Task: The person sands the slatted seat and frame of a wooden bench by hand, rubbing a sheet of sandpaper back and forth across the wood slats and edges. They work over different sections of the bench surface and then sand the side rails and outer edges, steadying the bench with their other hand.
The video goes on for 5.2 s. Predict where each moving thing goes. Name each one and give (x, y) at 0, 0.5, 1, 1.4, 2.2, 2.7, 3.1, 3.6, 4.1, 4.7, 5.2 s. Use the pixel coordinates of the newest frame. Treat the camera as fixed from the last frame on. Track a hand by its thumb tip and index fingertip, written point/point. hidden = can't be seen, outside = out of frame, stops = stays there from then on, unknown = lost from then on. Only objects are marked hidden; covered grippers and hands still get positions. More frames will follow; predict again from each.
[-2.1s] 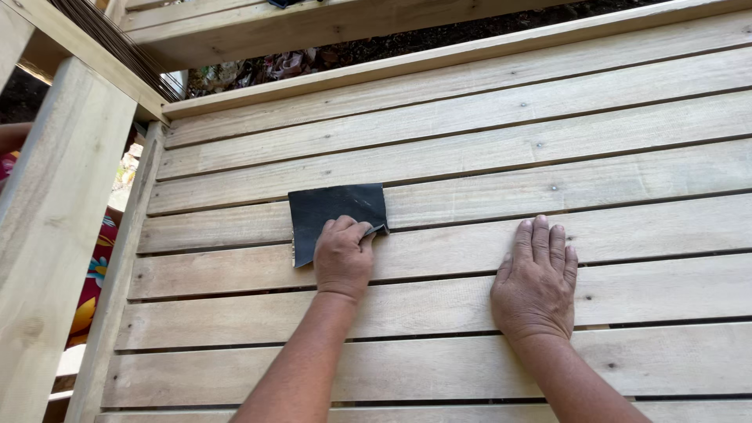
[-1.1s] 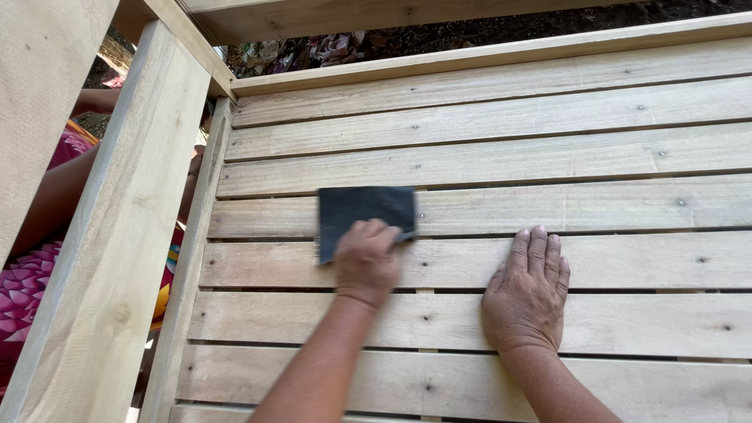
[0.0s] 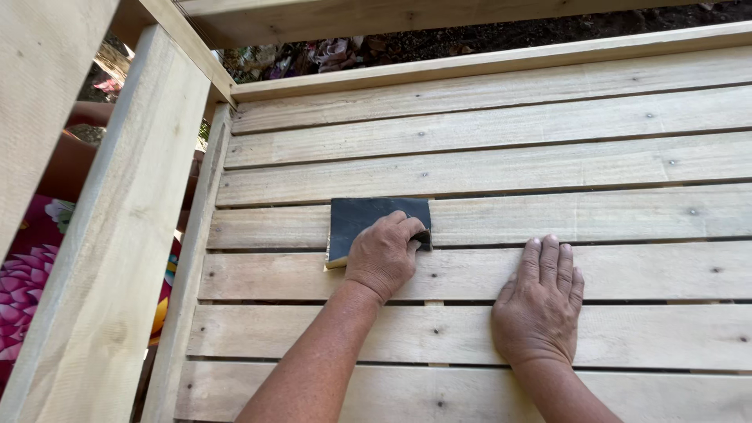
folded black sandpaper sheet: (378, 229) (379, 229) (387, 229) (383, 231) (307, 233) (246, 236) (339, 234) (269, 231) (335, 232) (347, 231) (371, 230)
left hand: (418, 241)/(420, 236) (423, 246)/(417, 241) (421, 243)/(427, 253) (420, 247)/(428, 253) (344, 250)/(355, 244) (273, 259)/(278, 249) (363, 251)/(373, 245) (294, 251)/(295, 245) (355, 251)/(360, 245) (353, 256)/(368, 246) (386, 252)/(396, 242)

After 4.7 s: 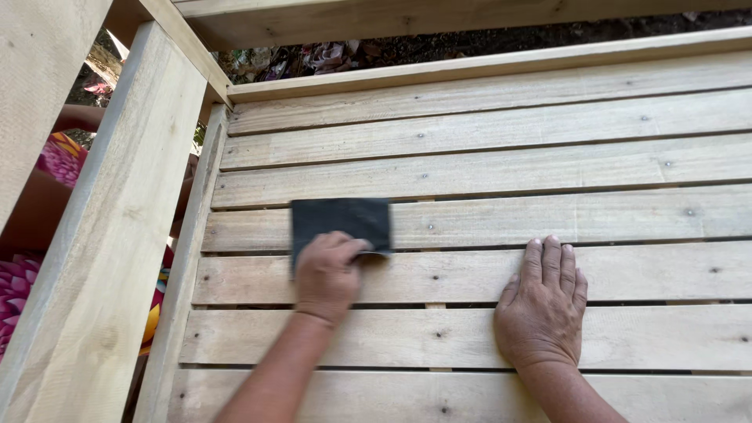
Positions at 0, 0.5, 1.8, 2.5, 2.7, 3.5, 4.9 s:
folded black sandpaper sheet: (341, 233) (366, 231) (621, 219) (684, 218) (597, 224) (588, 225) (605, 225)
left hand: (348, 258)/(362, 248) (381, 254)/(391, 243) (637, 239)/(658, 236) (708, 241)/(720, 239) (606, 249)/(630, 237) (606, 248)/(621, 241) (621, 252)/(637, 237)
right hand: (515, 278)/(539, 240) (517, 274)/(541, 239) (719, 275)/(739, 234) (706, 278)/(751, 236) (717, 277)/(750, 241) outside outside

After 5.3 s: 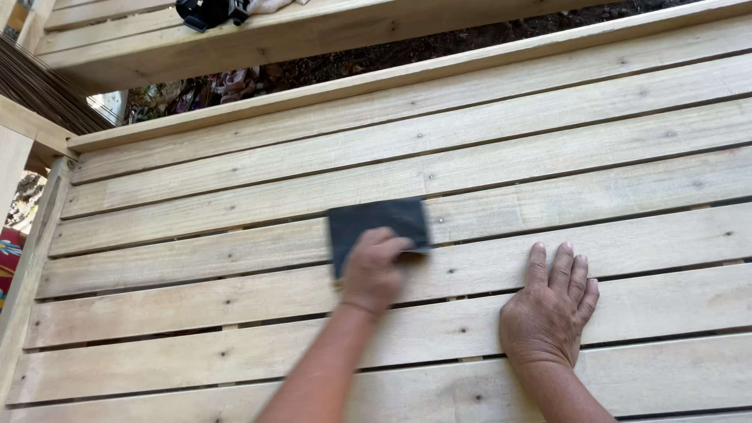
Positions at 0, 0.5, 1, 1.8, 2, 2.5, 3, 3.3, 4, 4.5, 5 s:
folded black sandpaper sheet: (378, 235) (362, 238) (215, 243) (331, 195) (244, 210) (225, 214) (145, 228) (277, 206) (405, 186) (492, 171) (441, 182)
left hand: (387, 256)/(406, 243) (377, 253)/(387, 244) (251, 242)/(249, 234) (343, 215)/(355, 206) (255, 229)/(269, 215) (239, 236)/(249, 226) (171, 243)/(175, 237) (286, 224)/(299, 217) (419, 205)/(433, 198) (503, 189)/(516, 193) (454, 198)/(468, 192)
right hand: (528, 288)/(543, 244) (490, 259)/(527, 230) (413, 259)/(450, 226) (379, 247)/(415, 216) (354, 248)/(384, 214) (308, 236)/(338, 204) (312, 237)/(339, 203) (323, 244)/(341, 207) (493, 239)/(505, 201) (545, 226)/(563, 190) (544, 228)/(563, 192)

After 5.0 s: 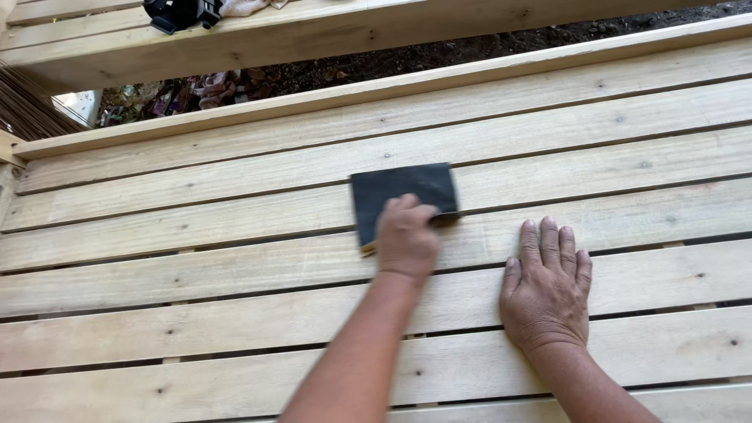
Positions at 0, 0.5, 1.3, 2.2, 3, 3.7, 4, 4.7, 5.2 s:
folded black sandpaper sheet: (404, 203) (411, 199) (572, 178) (648, 168) (656, 164) outside outside (736, 157) outside
left hand: (418, 221)/(433, 215) (436, 216)/(441, 211) (585, 204)/(602, 189) (663, 182)/(675, 186) (689, 183)/(692, 180) outside outside outside outside
right hand: (511, 259)/(533, 220) (519, 264)/(538, 221) outside outside outside outside stops

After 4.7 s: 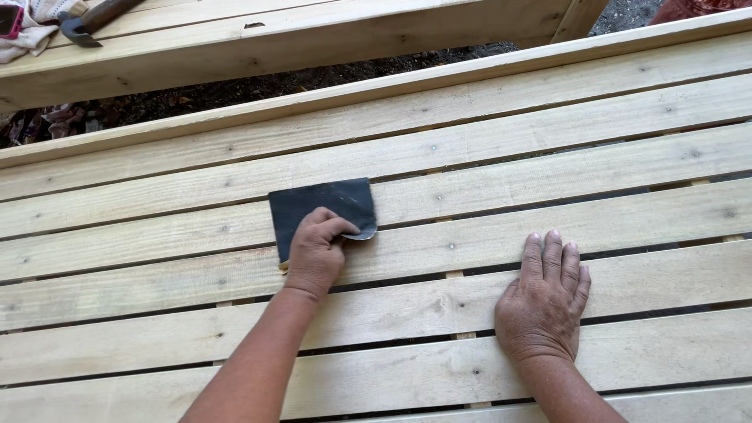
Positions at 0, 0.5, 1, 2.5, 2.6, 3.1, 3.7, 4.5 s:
folded black sandpaper sheet: (323, 219) (354, 214) (429, 203) (311, 216) (327, 215) (394, 204) (504, 189) (681, 169)
left hand: (348, 234)/(363, 235) (378, 231)/(389, 229) (444, 218)/(465, 215) (334, 239)/(346, 233) (358, 229)/(366, 229) (413, 223)/(425, 216) (532, 205)/(543, 198) (712, 184)/(720, 178)
right hand: (520, 278)/(539, 235) (519, 276)/(539, 234) (519, 277)/(539, 235) (511, 276)/(532, 234) (510, 275)/(531, 235) (558, 270)/(566, 226) (737, 248)/(749, 207) outside

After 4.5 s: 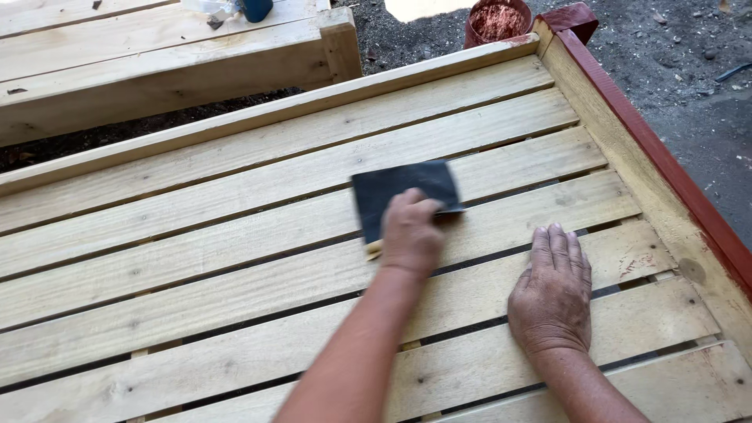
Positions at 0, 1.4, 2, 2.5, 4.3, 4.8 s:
folded black sandpaper sheet: (407, 203) (536, 172) (540, 172) (375, 213) (185, 391) outside
left hand: (431, 216)/(440, 209) (565, 183)/(572, 186) (575, 184)/(584, 185) (397, 234)/(411, 223) (213, 419)/(212, 360) outside
right hand: (531, 263)/(546, 226) (588, 285)/(608, 247) (583, 289)/(605, 252) (586, 284)/(606, 246) unknown

